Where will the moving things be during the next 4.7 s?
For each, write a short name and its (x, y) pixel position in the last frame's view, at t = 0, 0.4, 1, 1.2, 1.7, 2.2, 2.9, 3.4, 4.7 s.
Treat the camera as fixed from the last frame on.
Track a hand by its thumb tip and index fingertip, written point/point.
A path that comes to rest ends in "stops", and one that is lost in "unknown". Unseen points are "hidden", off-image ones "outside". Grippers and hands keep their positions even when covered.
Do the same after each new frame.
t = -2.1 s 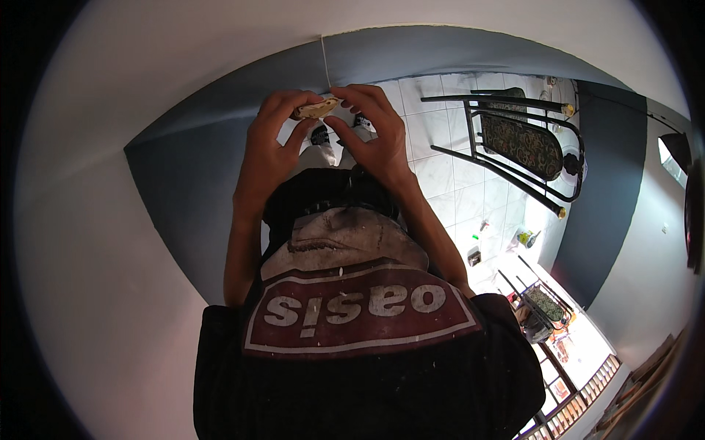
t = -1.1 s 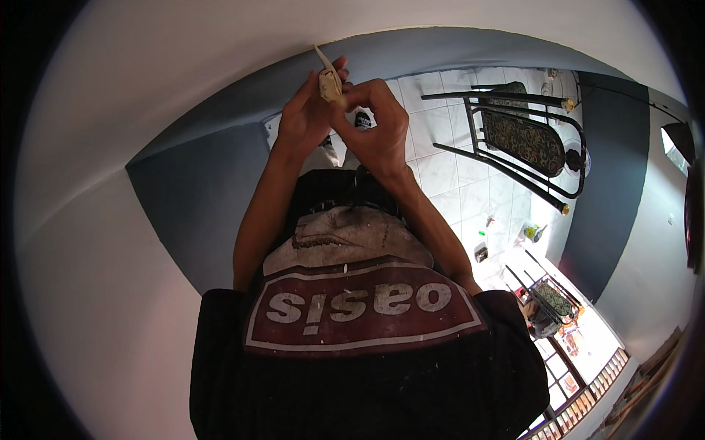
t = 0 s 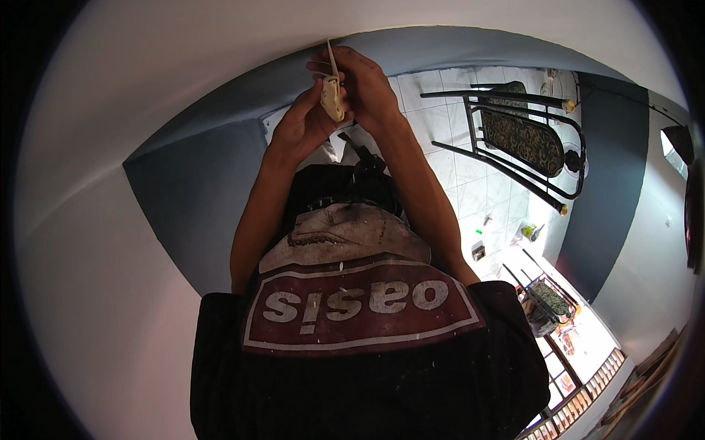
beige masking tape wad with trailing strip: (333, 99) (341, 103) (357, 113) (359, 113) (377, 120) (403, 130) (429, 137) (439, 141) (425, 147)
left hand: (310, 80)/(342, 75) (317, 84)/(345, 81) (337, 89)/(364, 89) (340, 87)/(368, 88) (360, 95)/(388, 91) (392, 105)/(411, 98) (419, 117)/(434, 106) (429, 121)/(442, 114) (410, 134)/(419, 121)
right hand: (338, 53)/(321, 54) (349, 54)/(330, 56) (368, 60)/(348, 63) (371, 61)/(353, 65) (389, 69)/(367, 70) (416, 78)/(388, 78) (434, 85)/(417, 90) (437, 89)/(415, 98) (396, 41)/(403, 36)

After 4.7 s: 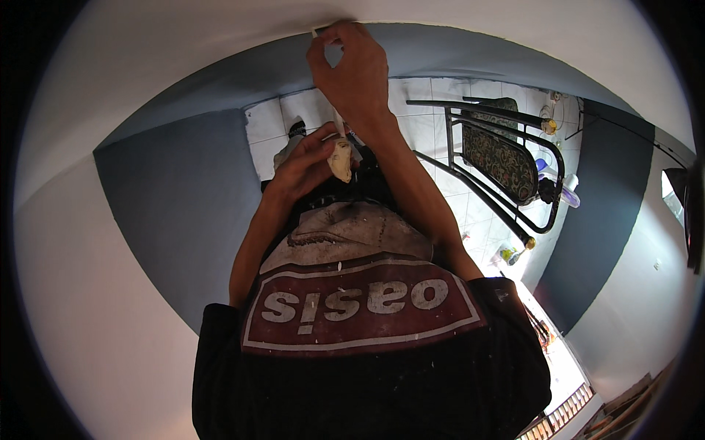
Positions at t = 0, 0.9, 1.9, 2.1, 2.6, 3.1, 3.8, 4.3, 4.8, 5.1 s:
beige masking tape wad with trailing strip: (340, 159) (357, 169) (385, 178) (390, 175) (397, 178) (404, 183) (409, 185) (411, 186) stops
left hand: (328, 145)/(346, 130) (349, 152)/(368, 135) (380, 160)/(398, 153) (386, 158)/(402, 151) (393, 166)/(406, 154) (401, 170)/(415, 161) (406, 174)/(418, 164) (409, 175)/(422, 168) stops
right hand: (315, 46)/(325, 40) (326, 61)/(343, 50) (364, 71)/(383, 63) (371, 70)/(390, 63) (387, 75)/(406, 68) (405, 80)/(422, 77) (417, 85)/(432, 82) (423, 87)/(438, 84) (433, 93)/(448, 91) (443, 100)/(456, 100)

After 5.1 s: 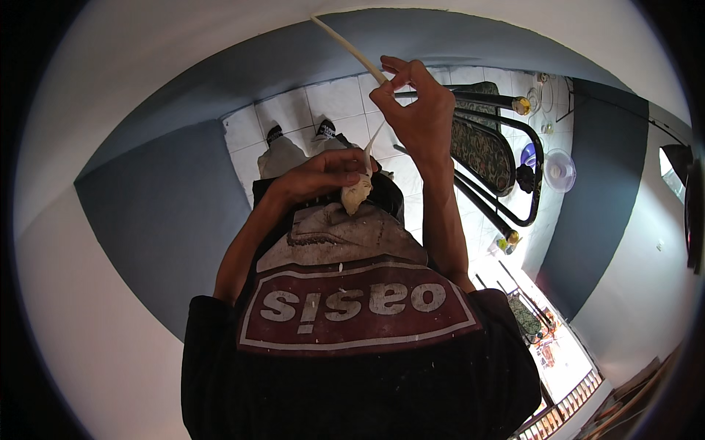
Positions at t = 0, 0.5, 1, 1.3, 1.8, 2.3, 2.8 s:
beige masking tape wad with trailing strip: (356, 194) (362, 197) (362, 201) (365, 209) (343, 232) (301, 244) (284, 227)
left hand: (356, 181)/(374, 168) (362, 185)/(379, 173) (365, 188)/(381, 174) (369, 198)/(384, 183) (349, 224)/(365, 212) (302, 229)/(324, 215) (282, 212)/(301, 206)
right hand: (380, 90)/(395, 87) (397, 98)/(412, 95) (410, 103)/(423, 102) (413, 105)/(418, 107) (385, 124)/(390, 119) (321, 132)/(320, 123) (320, 191)/(312, 177)

